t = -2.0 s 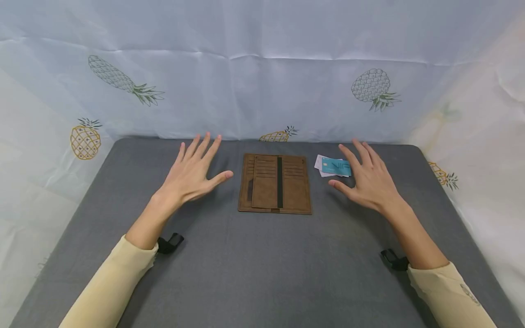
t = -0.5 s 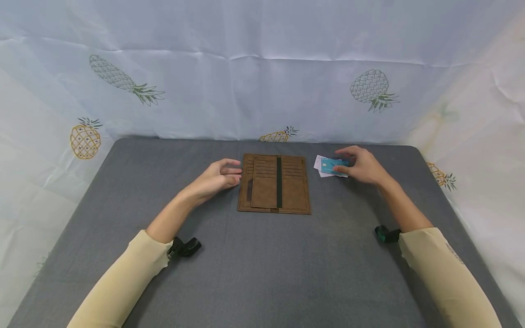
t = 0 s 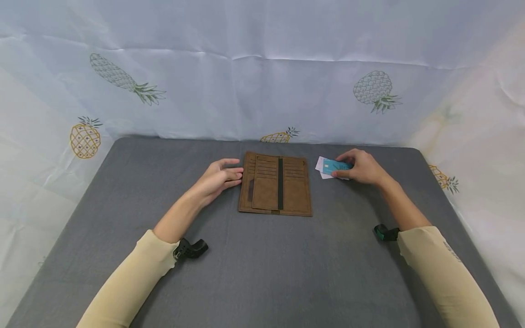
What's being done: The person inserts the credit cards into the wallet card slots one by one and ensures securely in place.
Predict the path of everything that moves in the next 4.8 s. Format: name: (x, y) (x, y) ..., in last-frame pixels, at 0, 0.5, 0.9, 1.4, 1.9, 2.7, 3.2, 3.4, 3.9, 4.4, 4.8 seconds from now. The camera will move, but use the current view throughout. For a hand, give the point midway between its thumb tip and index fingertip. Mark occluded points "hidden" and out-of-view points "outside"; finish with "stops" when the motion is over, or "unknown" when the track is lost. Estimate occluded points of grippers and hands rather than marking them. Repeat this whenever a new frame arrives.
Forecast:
blue credit card: (336, 168) (338, 169) (337, 167) (329, 157) (315, 153) (305, 158) (299, 164) (298, 165) (297, 170) (296, 173) (295, 177)
right hand: (336, 168) (340, 166) (340, 161) (329, 144) (318, 141) (312, 149) (306, 154) (304, 156) (302, 162) (301, 168) (300, 175)

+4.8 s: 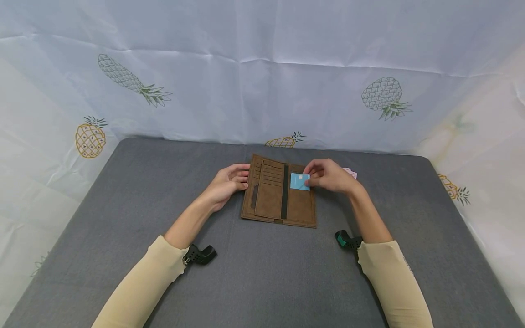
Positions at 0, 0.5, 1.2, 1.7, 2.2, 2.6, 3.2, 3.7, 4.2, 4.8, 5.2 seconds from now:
pink floral card: (336, 177) (336, 177) (336, 177) (336, 177) (336, 177) (335, 173) (336, 173) (336, 173) (339, 173) (334, 170) (324, 167)
right hand: (306, 180) (306, 186) (305, 183) (320, 172) (331, 167) (335, 171) (336, 172) (336, 173) (338, 170) (336, 159) (328, 154)

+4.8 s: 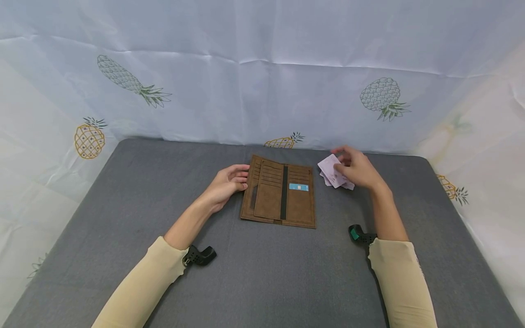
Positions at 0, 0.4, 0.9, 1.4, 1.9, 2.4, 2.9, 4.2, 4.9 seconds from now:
pink floral card: (333, 170) (323, 167) (312, 164) (304, 167) (303, 168) (302, 172) (301, 176) (299, 181) (299, 184)
right hand: (335, 159) (327, 154) (320, 153) (314, 158) (312, 161) (310, 164) (308, 172) (306, 183) (306, 185)

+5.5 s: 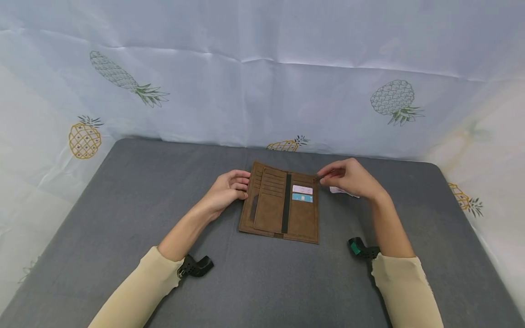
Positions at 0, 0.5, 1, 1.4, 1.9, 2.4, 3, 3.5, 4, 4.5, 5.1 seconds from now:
pink floral card: hidden (339, 179) (339, 179) (339, 179) (343, 180) (341, 179) (317, 177) (296, 177) (286, 182) (283, 184) (280, 186)
right hand: (323, 180) (343, 176) (341, 180) (340, 181) (342, 179) (343, 167) (321, 165) (303, 168) (294, 173) (292, 176) (288, 180)

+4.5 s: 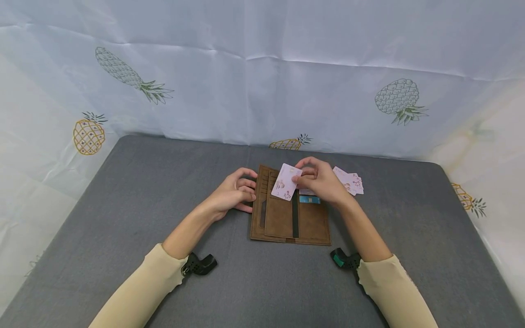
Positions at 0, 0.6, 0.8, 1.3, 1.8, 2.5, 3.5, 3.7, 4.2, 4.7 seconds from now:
pink floral card: (286, 182) (283, 184) (282, 186) (281, 190) (280, 196) stops
right hand: (295, 174) (291, 179) (290, 180) (287, 188) (284, 198) (286, 197) (339, 171) (342, 174) (342, 176) (347, 173)

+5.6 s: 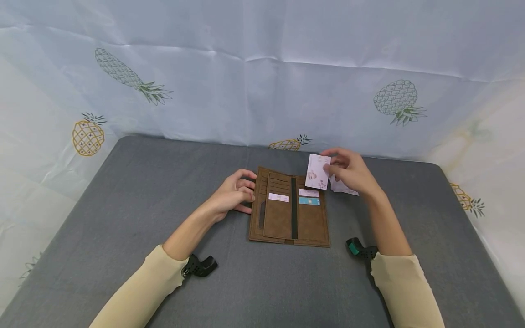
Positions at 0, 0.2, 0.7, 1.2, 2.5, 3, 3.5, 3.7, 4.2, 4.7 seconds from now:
pink floral card: (318, 172) (307, 172) (293, 174) (290, 175) (287, 179) (286, 180) (286, 184) (285, 186) (284, 189) (283, 192)
right hand: (324, 161) (314, 162) (302, 167) (299, 168) (295, 171) (293, 174) (293, 180) (293, 181) (291, 187) (288, 193)

